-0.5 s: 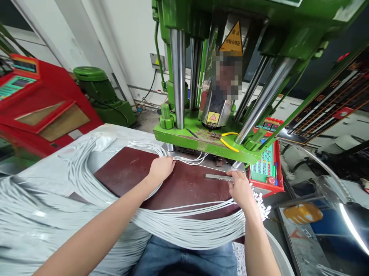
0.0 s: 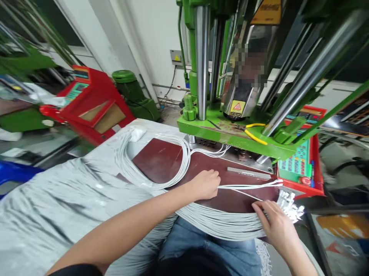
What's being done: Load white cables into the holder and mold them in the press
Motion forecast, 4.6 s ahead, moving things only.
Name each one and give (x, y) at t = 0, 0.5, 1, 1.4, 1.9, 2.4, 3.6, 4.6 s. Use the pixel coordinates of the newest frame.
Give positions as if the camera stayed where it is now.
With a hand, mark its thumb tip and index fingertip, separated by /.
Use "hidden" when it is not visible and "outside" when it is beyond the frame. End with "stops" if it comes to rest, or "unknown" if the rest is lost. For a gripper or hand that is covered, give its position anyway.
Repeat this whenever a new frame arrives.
bunch of four white cables: hidden hidden hidden (212, 200) (216, 202) (210, 205) (220, 235) (243, 235)
left hand: (216, 189)/(216, 188) (213, 202)/(212, 199) (184, 213)/(187, 212) (184, 191)/(182, 197) (182, 203)/(183, 195) (175, 200)/(178, 202) (201, 262)/(201, 251) (248, 221)/(251, 231)
right hand: (253, 206)/(252, 207) (250, 204)/(250, 204) (248, 203)/(248, 202) (239, 201)/(237, 198) (246, 205)/(242, 193) (236, 198)/(235, 199) (254, 193)/(255, 201) (239, 204)/(226, 193)

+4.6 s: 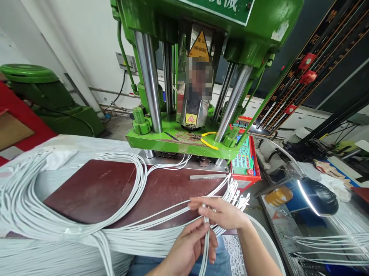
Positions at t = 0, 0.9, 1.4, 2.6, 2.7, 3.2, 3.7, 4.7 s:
metal cable holder bar: (208, 176) (208, 176) (208, 176) (207, 198) (208, 197) (206, 195) (200, 196) (205, 199)
bunch of four white cables: (206, 239) (192, 224) (195, 236) (191, 231) (192, 234) (193, 231) (194, 232) (191, 228)
left hand: (210, 224)/(214, 232) (197, 213)/(201, 218) (201, 217)/(206, 230) (201, 218)/(201, 228) (202, 218)/(201, 230) (205, 218)/(204, 229) (207, 218)/(204, 230) (203, 219)/(200, 231)
right hand: (200, 210)/(189, 203) (213, 186)/(219, 192) (186, 205)/(174, 206) (201, 187)/(195, 187) (203, 186)/(197, 182) (202, 190)/(197, 180) (197, 196)/(192, 185) (201, 197)/(194, 187)

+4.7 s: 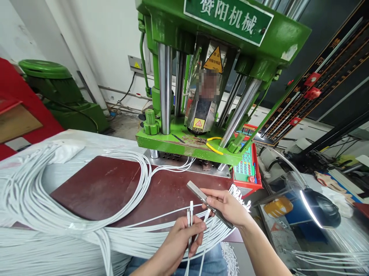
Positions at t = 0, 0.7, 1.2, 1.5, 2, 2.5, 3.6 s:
metal cable holder bar: (209, 203) (206, 203) (214, 201) (206, 203) (206, 204) (206, 200) (202, 196)
left hand: (207, 223)/(202, 235) (208, 219)/(204, 233) (198, 224)/(201, 230) (198, 216)/(196, 229) (199, 214)/(197, 225) (196, 207)/(197, 216) (196, 205)/(192, 222)
right hand: (205, 200)/(198, 190) (203, 202)/(197, 192) (210, 199)/(203, 190) (205, 202)/(196, 196) (201, 201)/(192, 194) (203, 207)/(196, 191) (203, 206)/(190, 190)

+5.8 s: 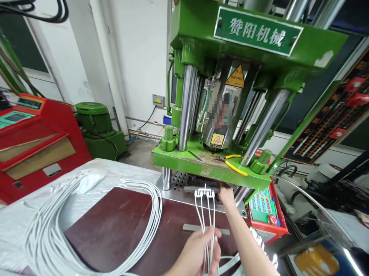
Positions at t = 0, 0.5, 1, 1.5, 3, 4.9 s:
metal cable holder bar: hidden (217, 252) (213, 256) (214, 256) (222, 268) (217, 218)
bunch of four white cables: (206, 220) outside outside outside outside (65, 185)
white plastic molding runner: (205, 192) (216, 263) (220, 272) (219, 271) (246, 273) hidden
left hand: (215, 221)/(219, 232) (200, 230)/(200, 246) (205, 236)/(206, 255) (206, 234)/(207, 253) (217, 248)/(212, 270) (120, 182)/(130, 190)

